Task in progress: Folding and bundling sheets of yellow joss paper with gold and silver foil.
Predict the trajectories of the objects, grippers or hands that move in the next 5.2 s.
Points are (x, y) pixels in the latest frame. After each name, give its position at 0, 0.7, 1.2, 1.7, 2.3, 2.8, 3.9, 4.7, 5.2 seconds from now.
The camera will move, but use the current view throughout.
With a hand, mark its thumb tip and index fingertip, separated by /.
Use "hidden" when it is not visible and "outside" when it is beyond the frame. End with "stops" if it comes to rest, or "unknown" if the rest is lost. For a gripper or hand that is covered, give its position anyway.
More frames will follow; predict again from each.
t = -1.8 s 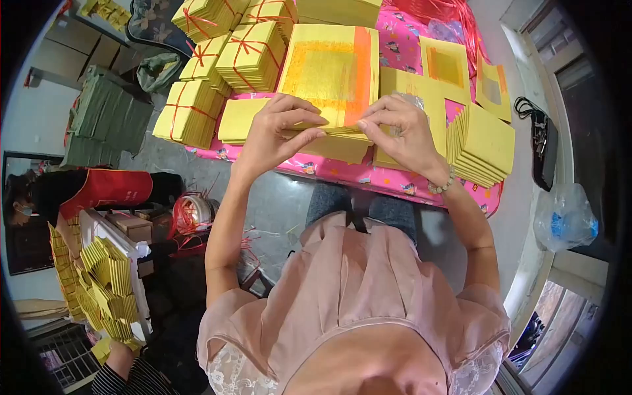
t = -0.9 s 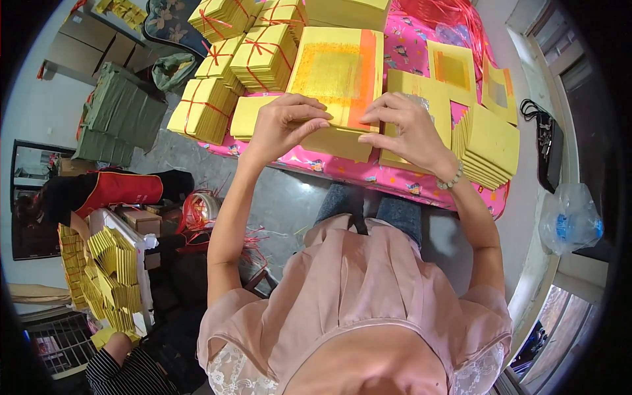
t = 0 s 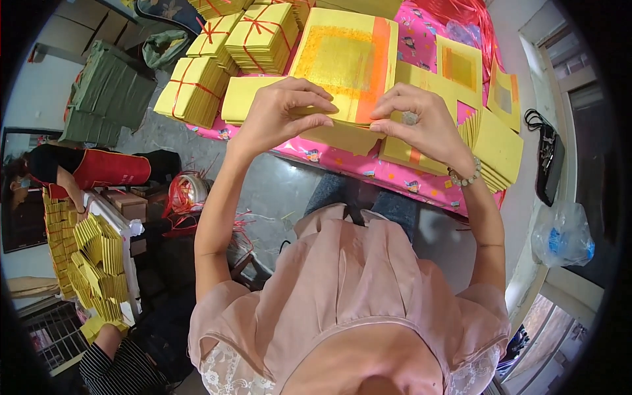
bunch of yellow gold-foil joss paper: (345, 65) (346, 58) (341, 45) (349, 36) stops
left hand: (329, 122)/(331, 108) (329, 106)/(329, 98) (330, 84)/(345, 54) (363, 80)/(364, 37) (361, 82)/(365, 42) (358, 81)/(364, 46) (354, 88)/(356, 51) (357, 90)/(358, 53) (342, 93)/(345, 54)
right hand: (377, 128)/(380, 119) (372, 123)/(375, 100) (376, 44)/(381, 43) (376, 20)/(384, 15) (350, 20)/(352, 20) (354, 23)/(352, 17) (379, 85)/(364, 51) (373, 105)/(360, 68) (375, 97)/(359, 68)

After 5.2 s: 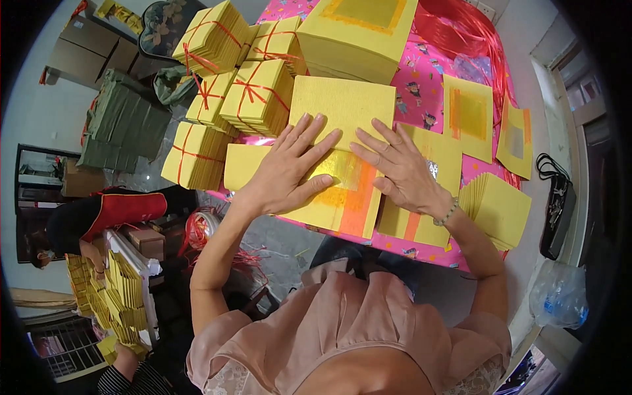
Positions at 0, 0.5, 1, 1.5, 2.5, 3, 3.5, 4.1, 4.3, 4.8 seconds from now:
bunch of yellow gold-foil joss paper: (342, 113) (343, 113) (338, 108) (296, 142) (263, 161) (269, 161) (274, 161) (254, 169) stops
bunch of yellow gold-foil joss paper: (336, 183) (336, 183) (336, 183) (336, 183) (336, 183) (336, 183) (336, 183) (336, 183) (336, 183) (325, 174)
left hand: (333, 181)/(338, 132) (316, 171)/(324, 130) (277, 121)/(278, 105) (263, 144)/(259, 122) (243, 163)/(240, 153) (248, 165)/(246, 154) (254, 168)/(240, 152) (241, 165)/(238, 151) (267, 176)/(265, 159) (321, 219)/(323, 205)
right hand: (367, 183)/(353, 146) (372, 177)/(356, 145) (371, 147)/(370, 131) (329, 200)/(327, 189) (366, 190)/(361, 180) (369, 187)/(363, 178) (370, 188)/(365, 179) (364, 228)/(370, 211) (366, 227)/(373, 215) (364, 214)/(365, 212)

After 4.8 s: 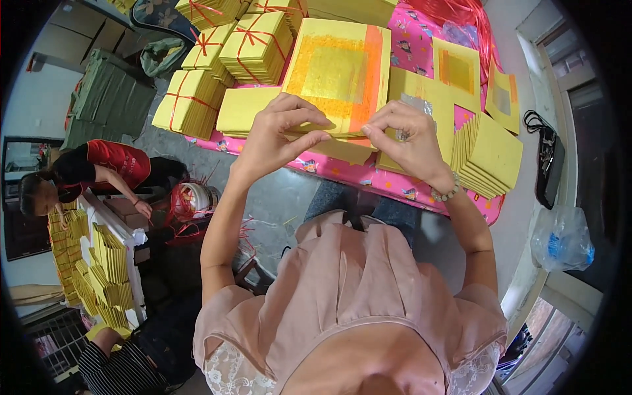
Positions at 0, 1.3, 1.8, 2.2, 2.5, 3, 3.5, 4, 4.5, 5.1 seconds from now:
bunch of yellow gold-foil joss paper: (336, 75) (340, 48) (342, 53) (341, 59) (340, 60) (342, 56) stops
left hand: (325, 138)/(327, 123) (347, 94)/(354, 51) unknown
right hand: (368, 132)/(369, 132) (376, 34)/(383, 43) (383, 25)/(395, 27) (349, 23)/(346, 21) (347, 25)/(345, 25) (349, 30)/(345, 24) (357, 87)/(353, 59) (361, 85)/(350, 59) (367, 84)/(354, 58) (367, 97)/(355, 68)

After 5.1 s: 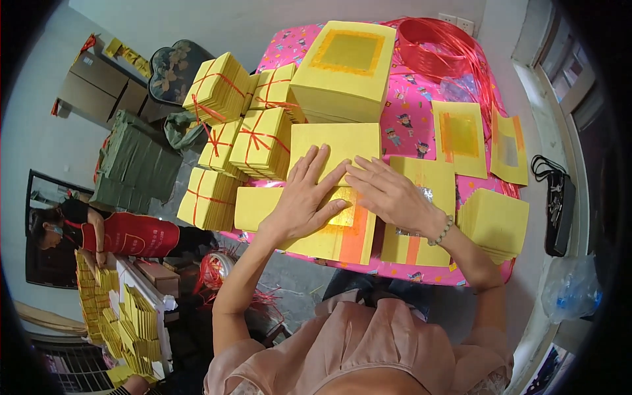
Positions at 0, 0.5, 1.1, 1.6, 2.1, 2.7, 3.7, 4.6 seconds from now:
bunch of yellow gold-foil joss paper: (335, 154) (334, 152) (335, 150) (332, 148) (311, 190) (257, 201) (279, 201) (256, 208)
left hand: (346, 204)/(345, 162) (343, 203)/(346, 161) (322, 203)/(327, 165) (281, 169)/(286, 149) (284, 187)/(283, 172) (236, 211)/(238, 200) (256, 208)/(243, 196) (274, 213)/(273, 203)
right hand: (362, 201)/(348, 176) (367, 212)/(352, 180) (370, 202)/(355, 179) (364, 179)/(358, 164) (333, 231)/(325, 222) (355, 215)/(347, 202) (357, 214)/(350, 203) (361, 250)/(364, 242)

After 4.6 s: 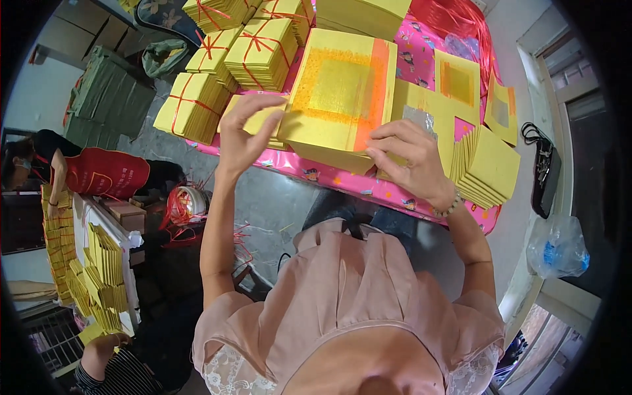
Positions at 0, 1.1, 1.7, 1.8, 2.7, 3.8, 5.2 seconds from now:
bunch of yellow gold-foil joss paper: (342, 89) (344, 85) (349, 72) (344, 68) (346, 67) stops
left hand: (275, 107)/(275, 97) (327, 141)/(329, 130) (333, 106)/(340, 79) (334, 103)/(347, 75) unknown
right hand: (372, 154)/(375, 146) (374, 140)/(374, 140) (377, 96)/(384, 89) (380, 70)/(386, 68) (359, 37)/(357, 33) (363, 65)/(357, 47) (375, 109)/(367, 76)

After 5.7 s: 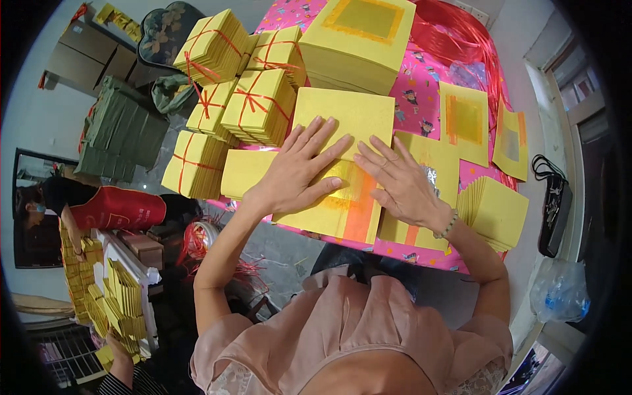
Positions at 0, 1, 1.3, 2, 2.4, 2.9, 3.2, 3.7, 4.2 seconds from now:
bunch of yellow gold-foil joss paper: (343, 122) (341, 119) (340, 115) (272, 134) (254, 161) (266, 167) (268, 166) (266, 168) (257, 177)
left hand: (342, 184)/(349, 138) (305, 163)/(314, 132) (276, 133)/(278, 118) (236, 151)/(239, 135) (228, 175)/(228, 165) (243, 176)/(242, 170) (244, 176)/(243, 170) (242, 180)/(226, 170) (243, 173)/(236, 160)
right hand: (370, 191)/(357, 157) (369, 171)/(360, 146) (369, 154)/(368, 140) (347, 185)/(339, 166) (363, 176)/(356, 161) (366, 173)/(359, 160) unknown

